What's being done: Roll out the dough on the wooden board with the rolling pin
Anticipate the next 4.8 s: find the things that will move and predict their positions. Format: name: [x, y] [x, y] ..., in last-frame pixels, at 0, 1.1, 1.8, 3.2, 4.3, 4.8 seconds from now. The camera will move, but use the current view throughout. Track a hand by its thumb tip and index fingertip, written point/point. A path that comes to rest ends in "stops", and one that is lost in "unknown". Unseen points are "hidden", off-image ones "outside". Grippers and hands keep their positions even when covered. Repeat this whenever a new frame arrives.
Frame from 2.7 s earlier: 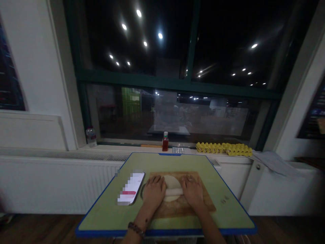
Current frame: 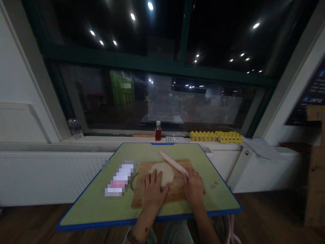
flat round dough: [162, 174] [165, 177] [169, 180] stops
left hand: [167, 184]/[161, 174] [156, 186]/[154, 168] [153, 187]/[163, 184] [157, 203]/[164, 195] [158, 205]/[165, 190] [157, 205]/[164, 189]

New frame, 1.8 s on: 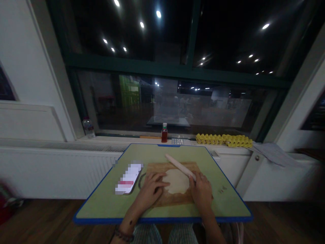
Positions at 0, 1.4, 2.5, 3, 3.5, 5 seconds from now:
left hand: [161, 187]/[171, 185] [165, 204]/[172, 197] [165, 206]/[172, 191] [164, 205]/[172, 190] [168, 207]/[173, 189] [169, 201]/[172, 186]

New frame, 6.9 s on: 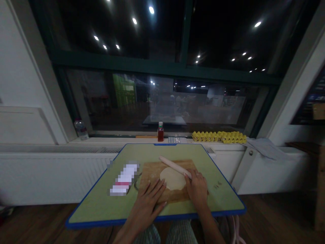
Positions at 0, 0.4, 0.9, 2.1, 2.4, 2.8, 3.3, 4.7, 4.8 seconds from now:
wooden rolling pin: [177, 167] [177, 168] [177, 168] [182, 163] [182, 163] [183, 162] [183, 162] [162, 188] [162, 187]
flat round dough: [173, 178] [173, 179] [173, 178] [174, 178] [174, 178] [174, 176] [165, 175] [157, 178] [157, 178]
left hand: [165, 204]/[168, 185] [166, 201]/[169, 185] [163, 197]/[165, 183] [176, 193]/[181, 174] [181, 191]/[184, 174] [186, 186]/[190, 172] [176, 177]/[174, 169] [151, 178]/[153, 171] [152, 176]/[153, 169]
right hand: [187, 175]/[188, 172] [186, 175]/[188, 172] [186, 175]/[187, 172] [191, 171]/[190, 169] [191, 171]/[190, 170] [192, 171]/[191, 169] [192, 172]/[190, 169] [175, 185]/[171, 182] [176, 183]/[171, 177]

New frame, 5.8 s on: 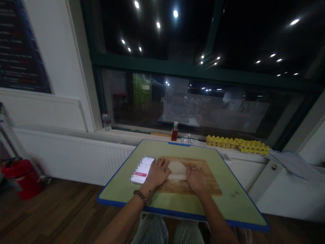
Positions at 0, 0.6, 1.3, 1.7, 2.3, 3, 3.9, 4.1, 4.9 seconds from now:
wooden rolling pin: [177, 177] [176, 177] [176, 178] [175, 176] [175, 175] [175, 173] [179, 178] [179, 171] [191, 157]
flat round dough: [176, 171] [176, 171] [176, 171] [176, 171] [176, 171] [176, 171] [176, 171] [176, 171] [178, 178]
left hand: [167, 169]/[169, 162] [167, 169]/[169, 163] [167, 169]/[169, 160] [167, 168]/[169, 160] [168, 166]/[169, 157] [169, 160]/[169, 153] [175, 168]/[174, 162] [174, 169]/[176, 161] [172, 170]/[168, 165]
right hand: [189, 170]/[187, 168] [189, 172]/[187, 168] [188, 173]/[185, 169] [186, 170]/[184, 166] [184, 168]/[182, 165] [183, 165]/[181, 161] [183, 168]/[182, 168] [179, 172]/[179, 164] [197, 164]/[197, 164]

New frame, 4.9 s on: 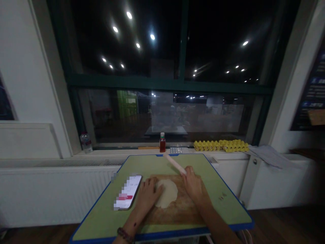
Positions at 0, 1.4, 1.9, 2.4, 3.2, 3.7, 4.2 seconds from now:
wooden rolling pin: [179, 167] hidden [178, 172] [172, 185] [170, 183] [172, 188] [173, 187]
flat round dough: [165, 193] [172, 185] [170, 197] [169, 200] stops
left hand: [161, 185]/[157, 180] [172, 178]/[174, 177] [170, 209]/[173, 205] [164, 177]/[162, 171] [165, 172]/[161, 168] [166, 181]/[163, 174] [167, 181]/[162, 172]

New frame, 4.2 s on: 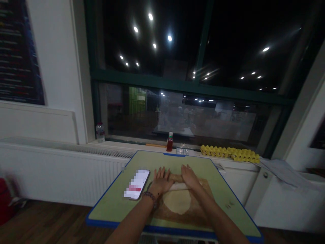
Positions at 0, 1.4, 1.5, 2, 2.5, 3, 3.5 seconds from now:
left hand: [173, 180]/[169, 171] [168, 184]/[175, 172] [168, 180]/[174, 169] [172, 184]/[176, 174] [172, 179]/[177, 170] [171, 169]/[171, 163] [168, 165]/[167, 163]
right hand: [179, 172]/[177, 169] [181, 185]/[175, 177] [180, 182]/[175, 175] [183, 184]/[177, 175] [179, 179]/[177, 175] [179, 166]/[178, 163] [183, 161]/[182, 160]

